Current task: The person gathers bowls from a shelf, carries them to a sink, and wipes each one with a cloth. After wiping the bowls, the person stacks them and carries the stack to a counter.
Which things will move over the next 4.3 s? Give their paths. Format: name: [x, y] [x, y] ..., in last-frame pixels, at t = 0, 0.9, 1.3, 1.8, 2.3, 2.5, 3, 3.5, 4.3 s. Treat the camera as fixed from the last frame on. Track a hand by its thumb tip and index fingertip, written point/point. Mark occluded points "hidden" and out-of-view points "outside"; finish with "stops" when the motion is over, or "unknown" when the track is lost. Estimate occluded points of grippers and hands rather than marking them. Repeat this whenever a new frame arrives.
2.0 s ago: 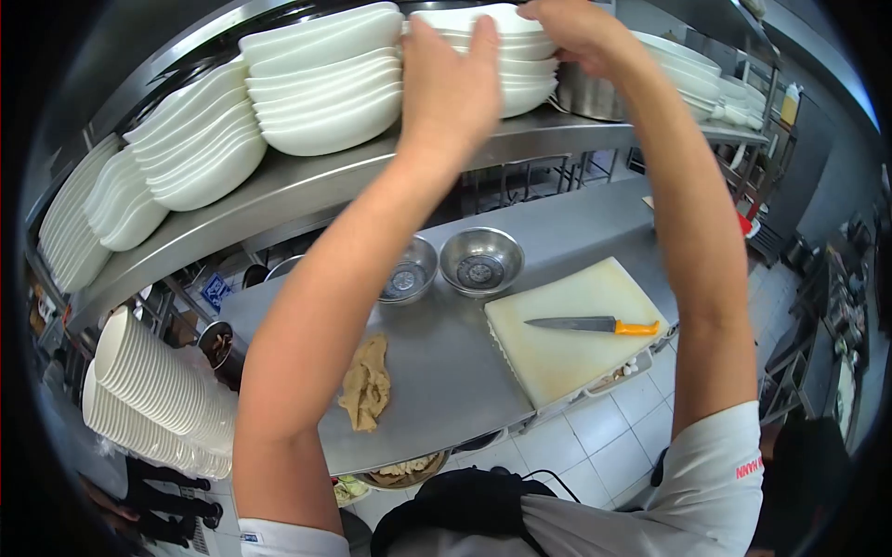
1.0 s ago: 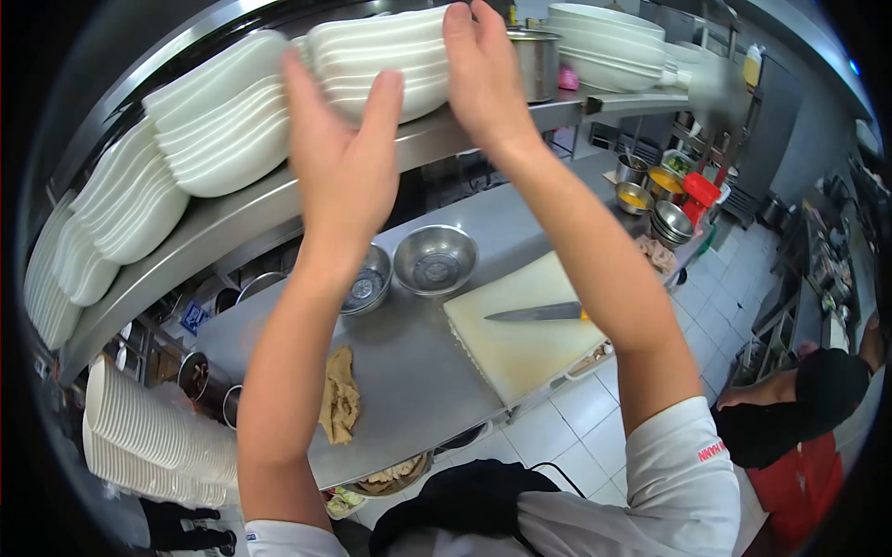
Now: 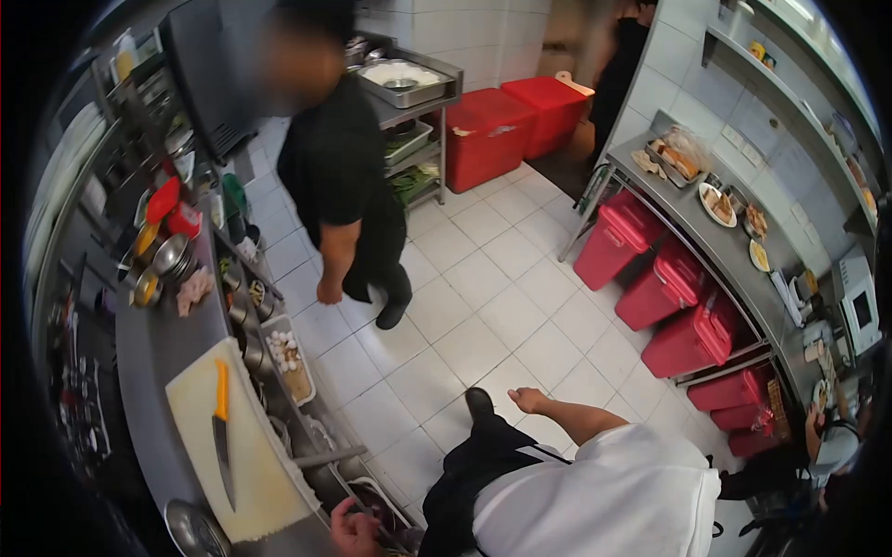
left hand: [361, 513]/[352, 498] [397, 296]/[389, 300] [441, 203]/[436, 207] [456, 182]/[454, 178] [501, 144]/[498, 147] [530, 123]/[527, 125] [532, 120]/[530, 122] [562, 111]/[558, 113] [615, 107]/[612, 109]
right hand: [506, 391]/[515, 398] [574, 287]/[577, 300] [554, 288]/[555, 302] [566, 220]/[566, 230] [570, 235]/[566, 239] [564, 209]/[562, 216] [579, 170]/[575, 174] [603, 141]/[600, 146] [622, 140]/[619, 142]

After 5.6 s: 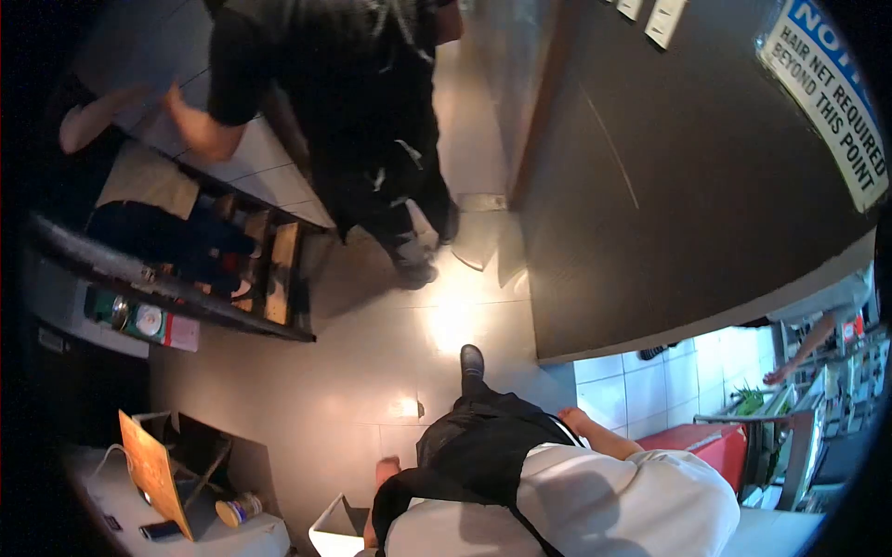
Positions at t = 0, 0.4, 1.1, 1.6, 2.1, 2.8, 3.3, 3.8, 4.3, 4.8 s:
clear plastic strip curtain: [481, 153] [481, 153] [481, 153] [481, 153] [481, 153] [413, 18] outside hidden hidden hidden
left hand: [396, 457]/[397, 462] [390, 436]/[392, 440] [392, 483]/[390, 486] [376, 371]/[379, 376] [362, 282]/[361, 289] [382, 23]/[384, 18] outside outside [306, 38]/[304, 43] [249, 57]/[242, 62]
right hand: [554, 416]/[556, 418] [533, 389]/[534, 392] [523, 386]/[526, 390] [523, 331]/[522, 336] [487, 223]/[486, 226] [398, 82]/[391, 84] outside outside [366, 64]/[369, 66] [295, 47]/[296, 49]

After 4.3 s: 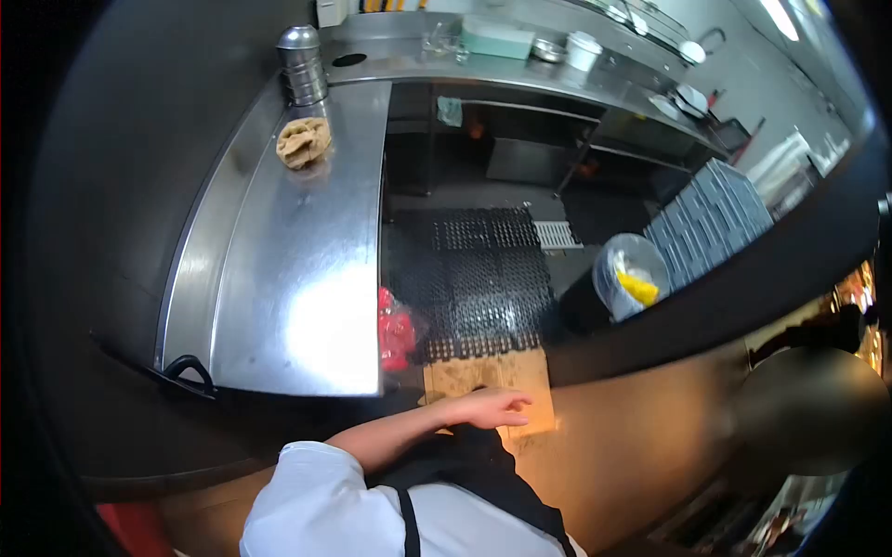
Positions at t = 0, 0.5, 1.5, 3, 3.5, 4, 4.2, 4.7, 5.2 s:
tan cloth: [302, 141] [302, 141] hidden [416, 163] [401, 169] [419, 163] [400, 175] [508, 115] [530, 96]
left hand: [524, 423]/[530, 401] [473, 218]/[463, 201] [430, 109]/[422, 109] [428, 139]/[421, 139] [414, 146]/[407, 145] [428, 141]/[421, 138] [415, 156]/[409, 155] [506, 92]/[507, 92] [527, 73]/[534, 85]
right hand: [517, 503]/[517, 504] [602, 293]/[597, 293] [557, 205]/[557, 212] [552, 207]/[553, 215] [538, 240]/[537, 249] [552, 210]/[552, 217] [545, 228]/[543, 236] [543, 106]/[545, 108] [521, 87]/[534, 80]

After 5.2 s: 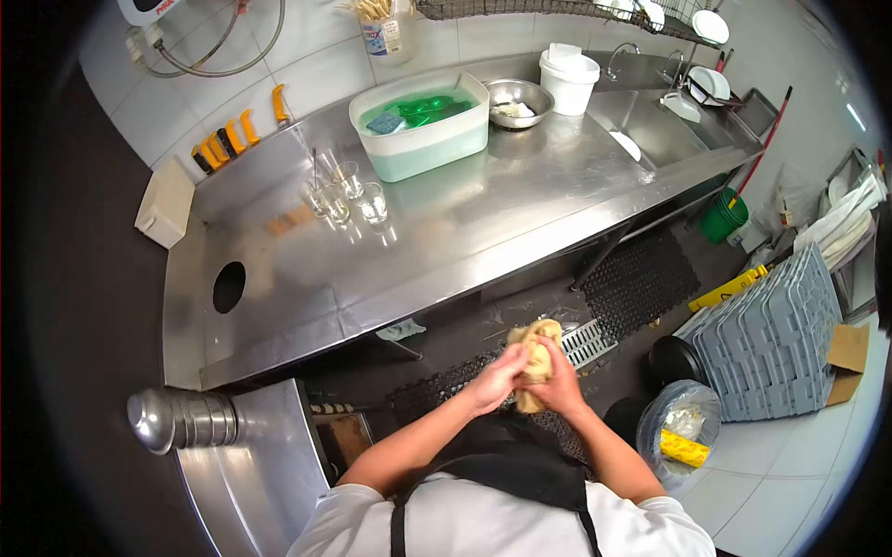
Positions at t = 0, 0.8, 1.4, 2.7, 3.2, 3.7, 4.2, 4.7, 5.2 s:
tan cloth: [535, 359] [648, 425] [740, 222] [646, 10] [642, 11] outside [690, 4] [673, 110] [670, 275]
stack of small white bowls: [648, 14] [648, 14] [648, 14] [649, 9] [654, 11] [676, 4] [710, 24] [698, 133] [699, 302]
left hand: [523, 351]/[539, 346] [685, 296]/[676, 301] [696, 39]/[695, 15] outside outside outside [712, 19]/[691, 13] [699, 136]/[683, 127] [708, 337]/[683, 314]
right hand: [517, 384]/[538, 337] [652, 418]/[663, 421] [743, 213]/[747, 212] [659, 12]/outside [655, 16]/outside outside [698, 16]/[698, 7] [695, 122]/[687, 100] [709, 278]/[696, 262]

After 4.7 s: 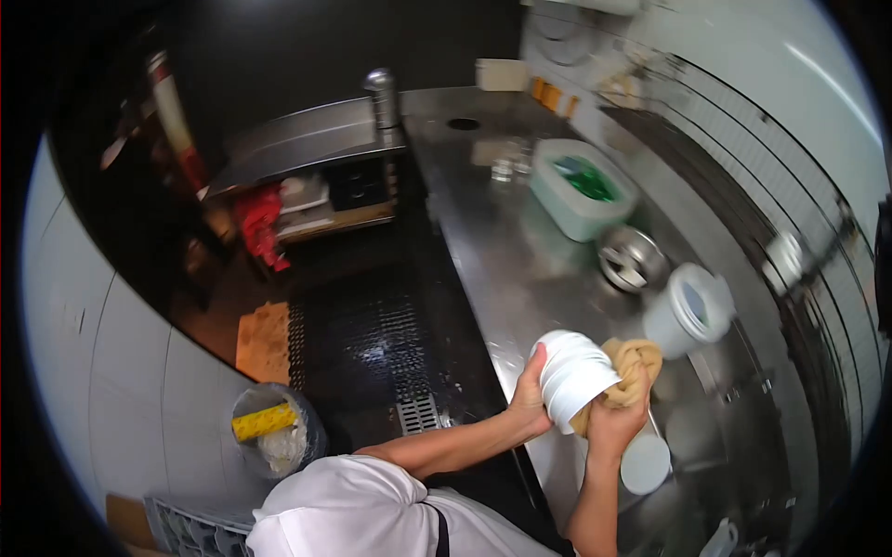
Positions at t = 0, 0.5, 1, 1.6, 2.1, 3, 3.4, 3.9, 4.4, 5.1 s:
tan cloth: [630, 369] [373, 242] [323, 171] [327, 122] [332, 129] [332, 129] [332, 129] [332, 129] [313, 130] [307, 118]
stack of small white bowls: [574, 377] [341, 264] [309, 192] [294, 151] [301, 144] [297, 134] [315, 135] [307, 125] stops
small white bowl: hidden hidden hidden hidden hidden [283, 138] [285, 139] [288, 141] [284, 136] [300, 125]
left hand: [549, 344]/[576, 345] [311, 253]/[341, 243] [292, 186]/[311, 180] [283, 142]/[292, 136] [286, 141]/[291, 144] [274, 138]/[284, 136] [275, 137]/[286, 140] [275, 144]/[287, 147] [293, 139]/[289, 137] [295, 125]/[301, 124]
right hand: [600, 381]/[641, 363] [347, 247]/[362, 216] [318, 168]/[319, 151] [314, 121]/[322, 109] [301, 134]/[298, 135] [301, 128]/[299, 125] [319, 130]/[321, 131] [312, 124]/[319, 120] [315, 126]/[318, 128] [305, 121]/[307, 121]

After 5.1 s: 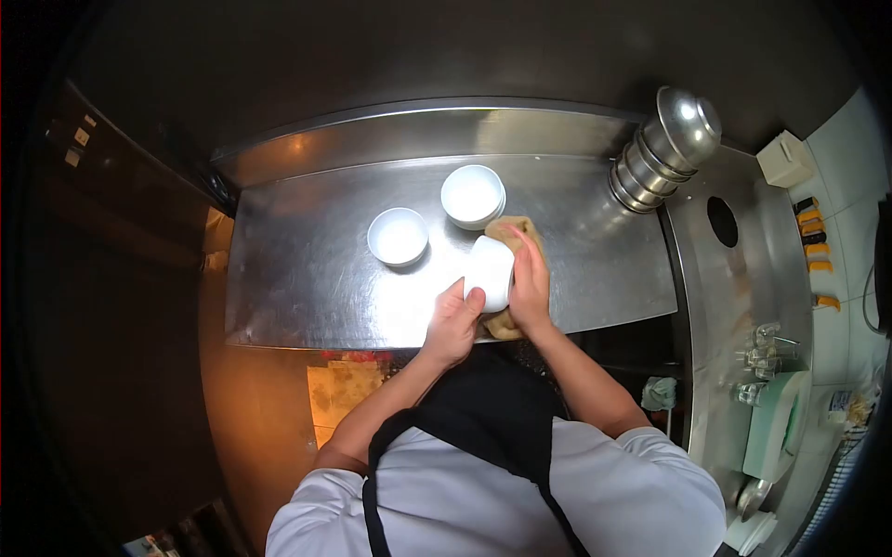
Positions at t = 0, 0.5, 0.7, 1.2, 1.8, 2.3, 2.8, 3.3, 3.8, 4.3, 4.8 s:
tan cloth: [516, 251] [518, 330] [509, 319] [573, 266] [532, 275] [487, 284] [485, 283] [527, 273] [521, 303] [559, 263] [545, 263]
small white bowl: [489, 273] [504, 262] [482, 273] [436, 282] [461, 275] [439, 279] [439, 283] [464, 282] [484, 261] [330, 238] [332, 233]
left hand: [479, 287]/[495, 274] [470, 260]/[475, 236] [465, 256]/[469, 238] [385, 262]/[433, 251] [452, 249]/[467, 240] [422, 256]/[459, 246] [418, 254]/[455, 248] [430, 278]/[451, 259] [495, 310]/[491, 304] [354, 256]/[351, 249] [418, 260]/[417, 255]
right hand: [506, 259]/[502, 236] [530, 235]/[519, 240] [509, 241]/[498, 248] [637, 199]/[631, 205] [458, 311]/[464, 268] [447, 321]/[448, 303] [450, 329]/[439, 308] [521, 243]/[523, 231] [474, 287]/[471, 257] [575, 226]/[576, 221] [548, 249]/[550, 240]

